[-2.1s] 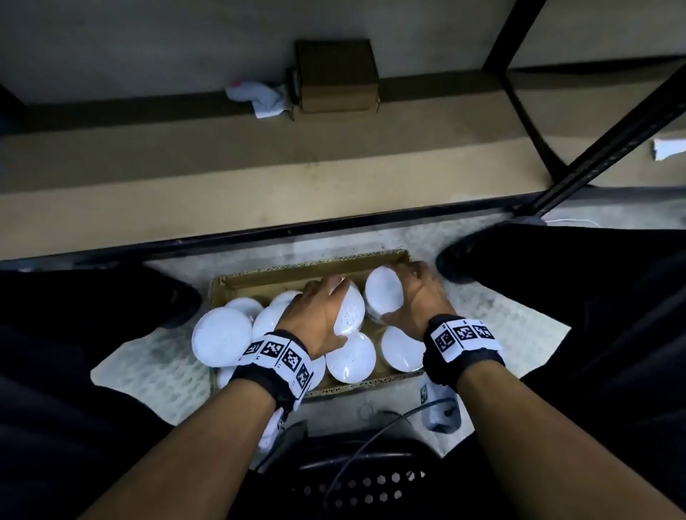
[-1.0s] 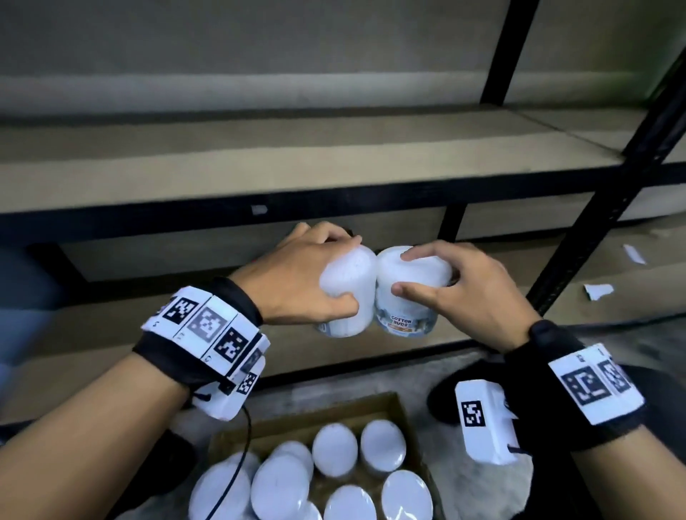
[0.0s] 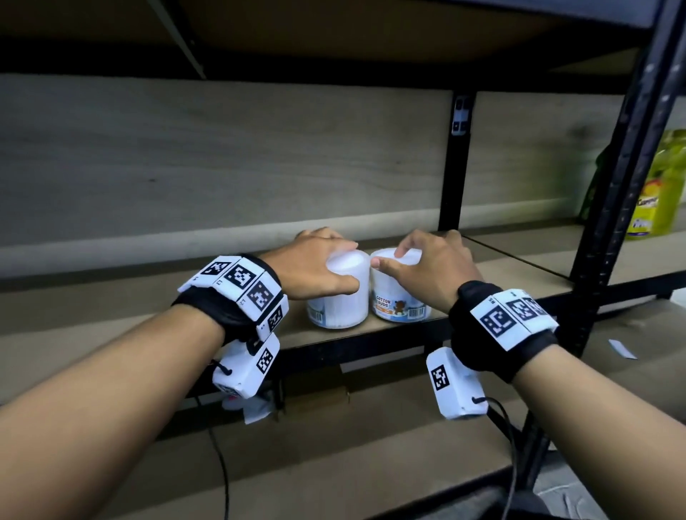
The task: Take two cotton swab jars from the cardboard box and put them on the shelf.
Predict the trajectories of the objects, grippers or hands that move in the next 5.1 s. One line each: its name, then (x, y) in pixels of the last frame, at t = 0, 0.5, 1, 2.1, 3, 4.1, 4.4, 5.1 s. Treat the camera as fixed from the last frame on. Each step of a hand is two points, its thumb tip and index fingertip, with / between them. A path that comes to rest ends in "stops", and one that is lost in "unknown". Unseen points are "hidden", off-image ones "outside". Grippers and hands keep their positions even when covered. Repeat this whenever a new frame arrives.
white cotton swab jar: (340, 289) (340, 294) (343, 290) (341, 259) (340, 252) (344, 238) stops
white cotton swab jar: (400, 286) (400, 287) (398, 285) (384, 254) (379, 247) (385, 241) stops
left hand: (353, 283)/(358, 244) (344, 288)/(350, 264) (348, 277)/(354, 265) (344, 245)/(348, 235) (338, 252)/(343, 221) (316, 452)/(320, 440) outside outside
right hand: (375, 259)/(399, 261) (395, 276)/(393, 260) (404, 277)/(386, 262) (384, 242)/(371, 233) (390, 243)/(379, 220) (370, 446)/(367, 459) outside outside

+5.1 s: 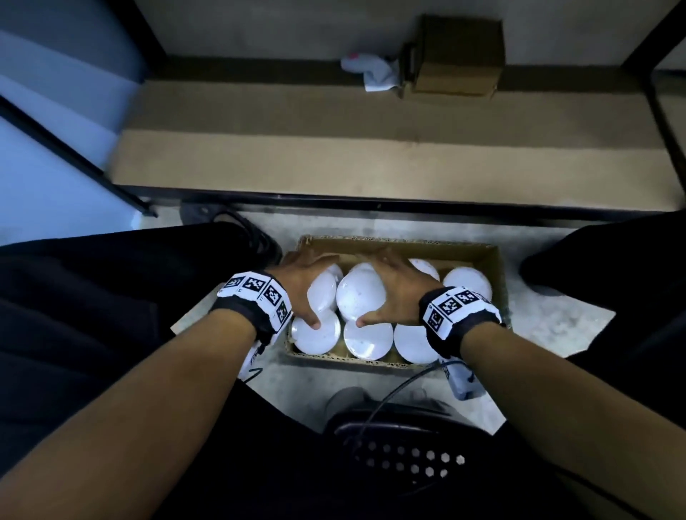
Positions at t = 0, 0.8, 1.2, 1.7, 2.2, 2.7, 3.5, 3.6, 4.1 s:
white cotton swab jar: (322, 292) (321, 285) (330, 254) (358, 92) hidden hidden hidden hidden outside
white cotton swab jar: (361, 294) (358, 289) (373, 257) (464, 86) hidden hidden hidden hidden hidden
left hand: (314, 330)/(339, 260) (314, 320)/(327, 262) (325, 281)/(342, 220) (357, 134)/(398, 30) outside unknown
right hand: (358, 325)/(360, 253) (354, 322)/(357, 263) (365, 283)/(370, 220) (441, 136)/(444, 41) outside unknown

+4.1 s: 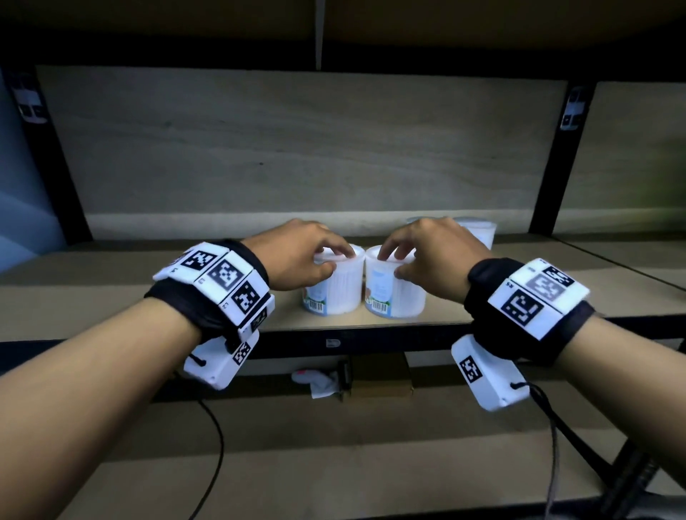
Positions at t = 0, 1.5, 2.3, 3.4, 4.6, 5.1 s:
white cotton swab jar: (334, 281) (342, 241) (350, 245) hidden hidden hidden
white cotton swab jar: (393, 283) (383, 241) stops
left hand: (335, 266)/(356, 254) (338, 242)/(352, 219) (357, 298)/(359, 296) outside outside outside
right hand: (405, 267)/(381, 260) (388, 239)/(377, 219) (426, 316)/(418, 310) outside outside outside

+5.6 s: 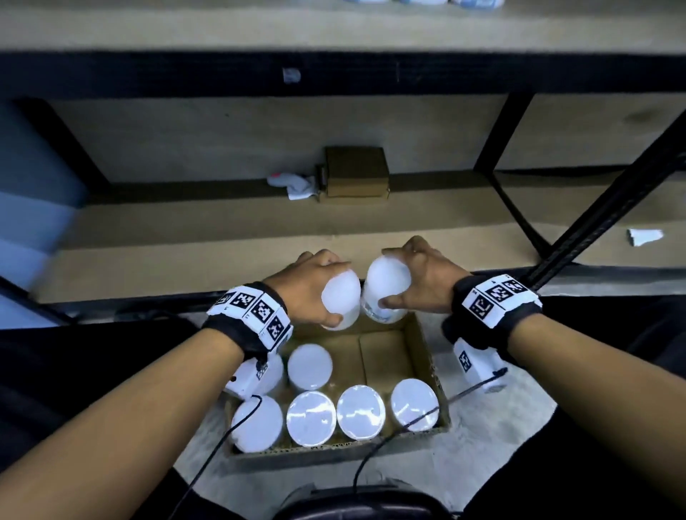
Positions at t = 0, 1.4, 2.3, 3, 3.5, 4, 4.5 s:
white cotton swab jar: (341, 298) outside outside outside outside outside outside
white cotton swab jar: (386, 287) outside outside outside outside outside outside
left hand: (340, 320)/(349, 264) outside outside outside outside outside outside
right hand: (379, 303)/(387, 251) outside outside outside outside outside outside

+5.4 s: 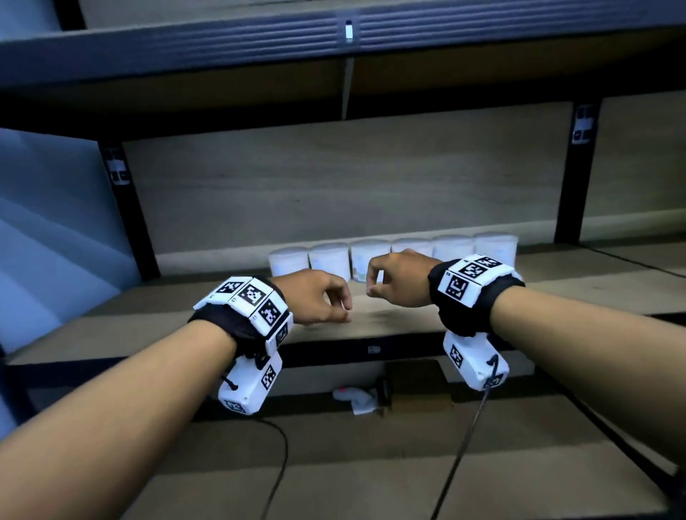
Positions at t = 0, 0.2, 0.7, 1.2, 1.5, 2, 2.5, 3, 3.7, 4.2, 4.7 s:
white cotton swab jar: hidden hidden outside outside outside outside outside outside outside outside (473, 439)
white cotton swab jar: hidden hidden outside outside outside outside outside outside outside outside (542, 427)
left hand: (351, 316)/(350, 309) (381, 365)/(381, 361) (439, 511)/(439, 505) outside outside outside outside outside outside outside/(464, 519) (483, 457)/(484, 395)
right hand: (365, 290)/(372, 289) (389, 328)/(403, 329) (448, 474)/(460, 477) outside outside outside outside outside outside outside/(493, 516) (540, 438)/(508, 373)

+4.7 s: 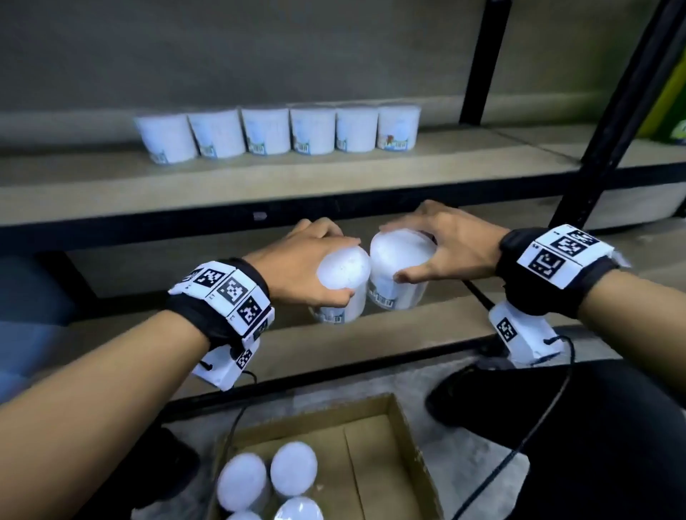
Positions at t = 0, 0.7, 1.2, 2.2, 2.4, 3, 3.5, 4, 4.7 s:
white cotton swab jar: (342, 282) (372, 158) (384, 154) (380, 153) (377, 147) (371, 143) stops
white cotton swab jar: (400, 267) (432, 143) (439, 152) (433, 149) (426, 146) (416, 141) stops
left hand: (349, 296)/(360, 249) (382, 157)/(395, 117) (399, 141)/(406, 109) (382, 135)/(397, 125) (378, 132)/(393, 123) (372, 129)/(385, 121) (372, 126)/(384, 118) (386, 137)/(397, 120) (307, 349)/(319, 331)
right hand: (398, 276)/(382, 229) (423, 137)/(416, 94) (431, 135)/(436, 97) (442, 129)/(427, 124) (437, 128)/(420, 121) (426, 125)/(411, 119) (428, 123)/(411, 118) (434, 131)/(421, 111) (366, 318)/(357, 318)

